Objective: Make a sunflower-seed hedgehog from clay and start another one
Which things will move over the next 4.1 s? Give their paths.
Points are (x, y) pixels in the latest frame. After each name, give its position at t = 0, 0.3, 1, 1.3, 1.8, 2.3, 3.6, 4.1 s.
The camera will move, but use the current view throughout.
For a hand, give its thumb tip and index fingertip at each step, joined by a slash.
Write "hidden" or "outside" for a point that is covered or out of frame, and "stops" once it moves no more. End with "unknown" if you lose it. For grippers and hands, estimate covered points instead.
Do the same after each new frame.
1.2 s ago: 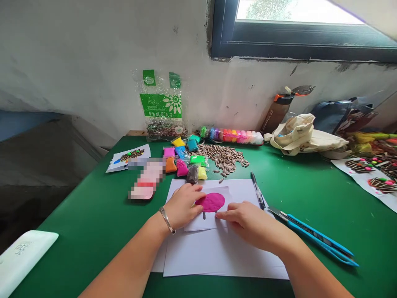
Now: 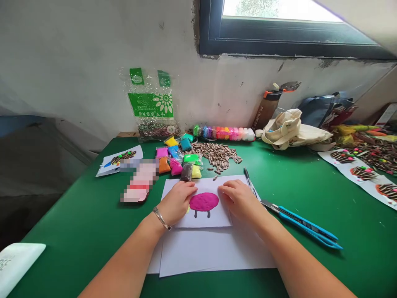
left hand: (190, 193)/(200, 193) (191, 192)/(197, 191) (194, 194)/(199, 194) (195, 194)/(200, 194) (196, 195)/(201, 192) (200, 198)/(202, 189) (201, 198)/(202, 189) (201, 194)/(202, 188)
right hand: (225, 193)/(217, 195) (224, 193)/(219, 196) (222, 190)/(221, 190) (223, 191)/(217, 192) (223, 187)/(218, 190) (219, 199)/(219, 191) (217, 201)/(221, 194) (217, 198)/(221, 195)

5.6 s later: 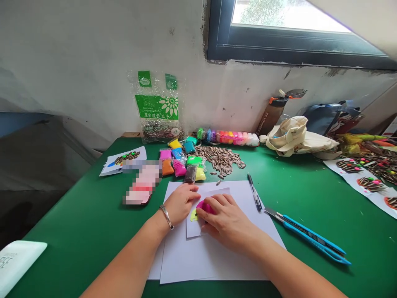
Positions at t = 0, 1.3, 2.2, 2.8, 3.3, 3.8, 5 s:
small bag of dark brown clay: (190, 174) (190, 174) (190, 174) (190, 174) (190, 174) (196, 173) (200, 197)
left hand: (195, 197)/(203, 199) (199, 197)/(205, 198) (199, 196)/(205, 196) (197, 193)/(203, 193) (193, 192)/(200, 192) (187, 180)/(185, 172) (204, 194)/(207, 189)
right hand: (205, 223)/(198, 212) (230, 190)/(223, 185) (232, 192)/(225, 194) (230, 191)/(225, 192) (202, 165)/(202, 172) (207, 163)/(204, 164) (214, 188)/(209, 194)

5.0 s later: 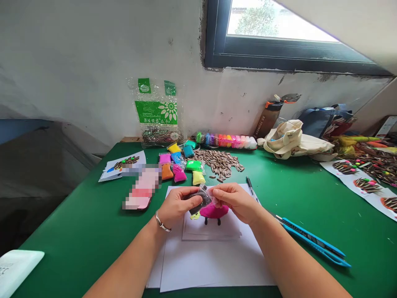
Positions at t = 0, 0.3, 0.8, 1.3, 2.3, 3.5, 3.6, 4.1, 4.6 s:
small bag of dark brown clay: (200, 201) (200, 201) (199, 202) (200, 201) (199, 205) (200, 207) (200, 208) (201, 211) (200, 211)
left hand: (204, 198)/(207, 193) (203, 198)/(207, 193) (204, 199)/(208, 194) (204, 199)/(208, 193) (207, 203)/(209, 198) (207, 204)/(211, 200) (208, 206)/(212, 203) (211, 205)/(213, 207) (210, 206)/(212, 208)
right hand: (213, 192)/(209, 198) (214, 194)/(210, 196) (214, 193)/(211, 198) (214, 196)/(211, 199) (215, 204)/(216, 210) (213, 198)/(209, 201) (214, 198)/(210, 202) (216, 201)/(214, 209) (215, 201)/(216, 209)

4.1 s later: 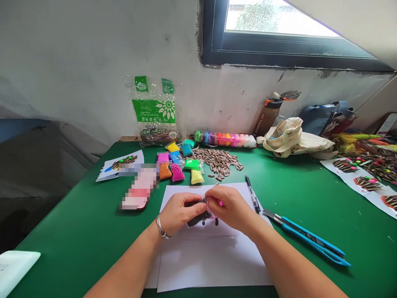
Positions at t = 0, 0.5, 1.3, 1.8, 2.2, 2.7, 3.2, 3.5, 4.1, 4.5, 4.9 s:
small bag of dark brown clay: (198, 211) (198, 211) (197, 208) (196, 205) (190, 197) (185, 191) stops
left hand: (208, 205)/(210, 207) (208, 206)/(210, 207) (205, 198)/(205, 203) (203, 196)/(203, 199) (195, 188)/(194, 187) (190, 184)/(187, 181) (190, 187)/(190, 179) (209, 202)/(212, 196) (205, 195)/(206, 202) (206, 193)/(206, 206) (207, 194)/(207, 206)
right hand: (213, 201)/(212, 208) (213, 200)/(214, 209) (212, 191)/(211, 194) (213, 188)/(210, 191) (213, 189)/(215, 193) (213, 188)/(210, 188) (211, 189)/(209, 188) (206, 195)/(203, 187) (208, 193)/(204, 191) (206, 198)/(204, 201) (208, 196)/(206, 203)

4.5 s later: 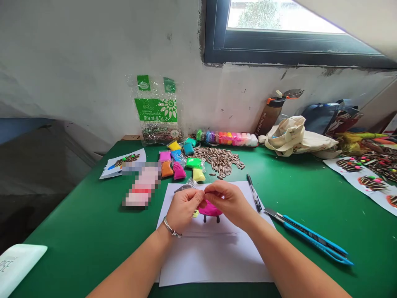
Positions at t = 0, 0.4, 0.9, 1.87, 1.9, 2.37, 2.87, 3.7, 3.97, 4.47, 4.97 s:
right hand: (208, 195)/(205, 198) (209, 193)/(208, 201) (224, 187)/(222, 192) (231, 204)/(227, 211) (231, 204)/(226, 210) (235, 203)/(225, 202) (234, 205)/(225, 209) (236, 204)/(226, 203) (236, 203)/(230, 204) (233, 201)/(229, 207) (212, 195)/(205, 196)

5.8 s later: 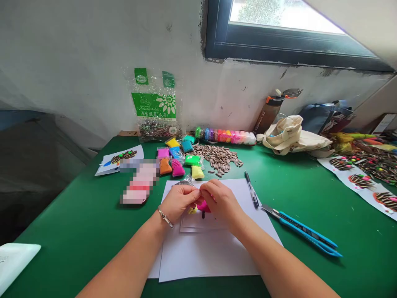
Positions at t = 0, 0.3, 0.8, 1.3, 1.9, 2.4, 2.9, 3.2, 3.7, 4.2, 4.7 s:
left hand: (206, 191)/(206, 199) (197, 185)/(196, 189) (197, 186)/(196, 191) (195, 186)/(195, 193) (193, 187)/(194, 196) (194, 187)/(195, 193) (193, 188)/(194, 196) (194, 188)/(195, 196) (194, 188)/(195, 195) (194, 188)/(195, 196) (194, 188)/(196, 192)
right hand: (204, 190)/(202, 197) (202, 196)/(200, 203) (199, 203)/(197, 210) (195, 199)/(194, 203) (194, 199)/(195, 203) (194, 200)/(194, 204) (196, 206)/(190, 206) (197, 205)/(191, 206) (198, 205)/(192, 205) (197, 207)/(189, 208) (197, 209)/(190, 209)

